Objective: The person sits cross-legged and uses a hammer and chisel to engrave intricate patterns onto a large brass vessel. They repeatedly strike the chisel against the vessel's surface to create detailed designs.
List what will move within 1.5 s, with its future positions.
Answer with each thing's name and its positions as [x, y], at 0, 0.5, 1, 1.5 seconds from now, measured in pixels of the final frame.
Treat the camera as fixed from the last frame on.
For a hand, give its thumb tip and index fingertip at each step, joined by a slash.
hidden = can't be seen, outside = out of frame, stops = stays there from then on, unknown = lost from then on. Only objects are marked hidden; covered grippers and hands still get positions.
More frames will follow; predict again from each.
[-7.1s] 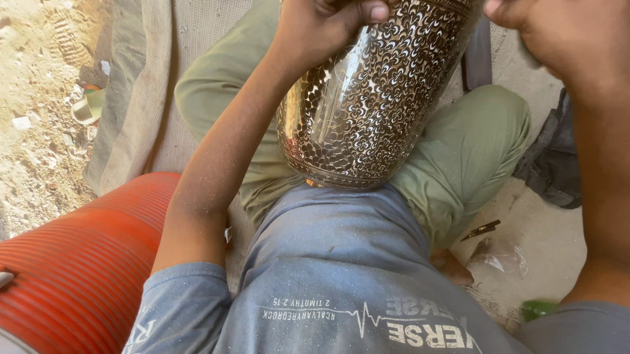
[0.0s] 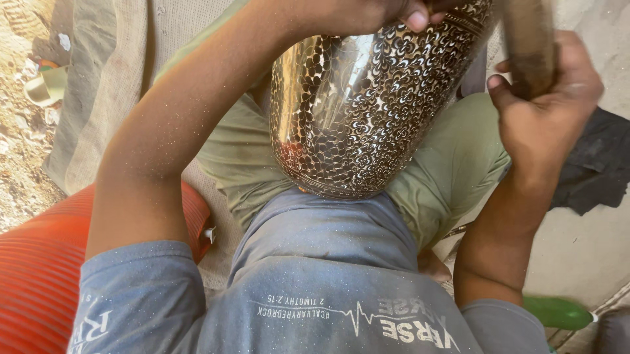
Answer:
wooden mallet stick: [529, 41] [560, 66] [529, 46] [557, 77]
right hand: [488, 75]/[530, 45] [487, 82]/[541, 52] [486, 83]/[525, 53] [491, 89]/[532, 53]

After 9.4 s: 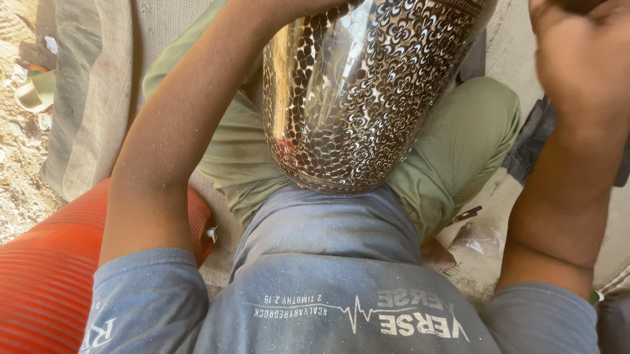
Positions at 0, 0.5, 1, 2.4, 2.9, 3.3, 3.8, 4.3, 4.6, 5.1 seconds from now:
engraved brass vessel: hidden hidden [373, 120] [358, 117] [361, 119] [361, 119] [364, 126] [360, 126] [364, 127] [366, 132]
wooden mallet stick: [581, 5] [551, 50] [523, 93] [404, 157] [426, 158] [420, 164] [439, 169] [417, 142] [439, 175] [441, 144]
small metal chisel: hidden hidden hidden [372, 149] [371, 148] [369, 149] [372, 149] [386, 155] [390, 159] [384, 162]
right hand: [540, 28]/[542, 39] [537, 34]/[540, 44] [461, 109]/[520, 98] [409, 176]/[431, 166] [419, 181]/[432, 174] [423, 185]/[431, 176] [428, 184]/[454, 174] [417, 170]/[439, 155] [413, 175]/[431, 167] [411, 171]/[440, 160]

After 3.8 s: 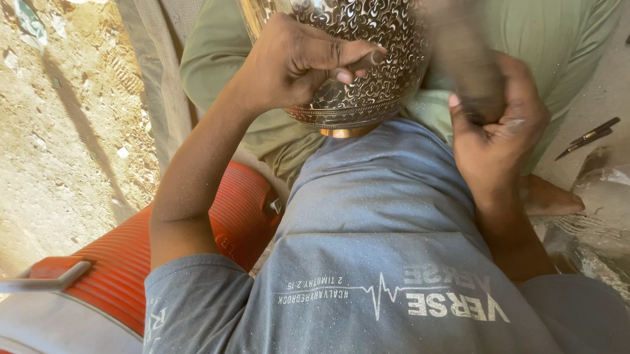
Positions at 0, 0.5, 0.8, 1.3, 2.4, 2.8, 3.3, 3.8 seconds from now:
engraved brass vessel: [346, 34] [338, 35] [345, 36] [344, 38] [345, 21] stops
wooden mallet stick: [465, 54] [450, 42] [489, 73] [485, 28] [497, 61] [497, 65] [575, 66] [495, 58]
small metal chisel: [366, 61] [384, 62] [392, 66] [378, 69] [389, 68] stops
left hand: [337, 69]/[372, 49] [345, 70]/[390, 52] [346, 69]/[395, 56] [354, 85]/[372, 64] [368, 88]/[401, 60] [366, 85]/[401, 60] [364, 83]/[395, 62] [365, 84]/[394, 63]
right hand: [457, 84]/[486, 51] [463, 82]/[484, 46] [454, 88]/[471, 65] [453, 86]/[486, 51] [464, 83]/[485, 65] [467, 83]/[489, 61] [464, 82]/[489, 48] [465, 82]/[495, 43]

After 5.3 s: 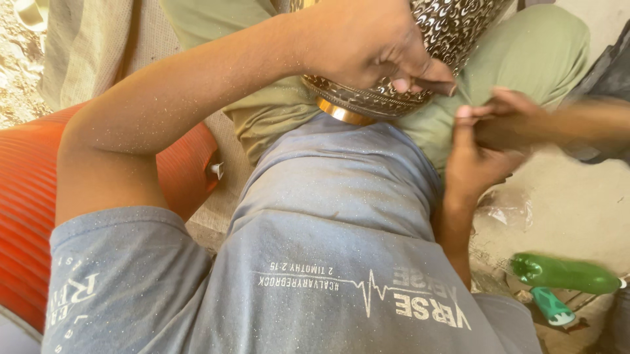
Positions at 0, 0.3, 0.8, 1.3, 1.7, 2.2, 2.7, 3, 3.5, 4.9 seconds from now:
engraved brass vessel: [411, 34] [411, 33] [407, 36] [404, 38] [405, 39] [407, 36] [403, 37] [401, 38] [397, 37] [393, 45]
wooden mallet stick: [556, 126] [474, 97] [512, 98] [529, 110] [538, 109] [507, 102] [552, 93] [489, 76] [491, 76] [480, 88]
small metal chisel: [436, 87] [433, 92] [436, 83] [438, 82] [440, 82] [441, 83] [427, 86] [421, 91] [421, 89] [415, 77]
left hand: [406, 88]/[451, 84] [402, 91]/[445, 89] [408, 88]/[450, 78] [405, 80]/[454, 78] [409, 79]/[454, 79] [412, 82]/[456, 80] [397, 98]/[443, 82] [387, 94]/[426, 89] [394, 96]/[436, 88] [372, 72]/[423, 67]
right hand: [460, 113]/[492, 103] [448, 113]/[472, 107] [461, 116]/[488, 105] [461, 116]/[484, 102] [455, 117]/[480, 110] [455, 117]/[483, 101] [456, 120]/[488, 104] [465, 120]/[500, 101] [458, 117]/[480, 104] [465, 126]/[500, 98]

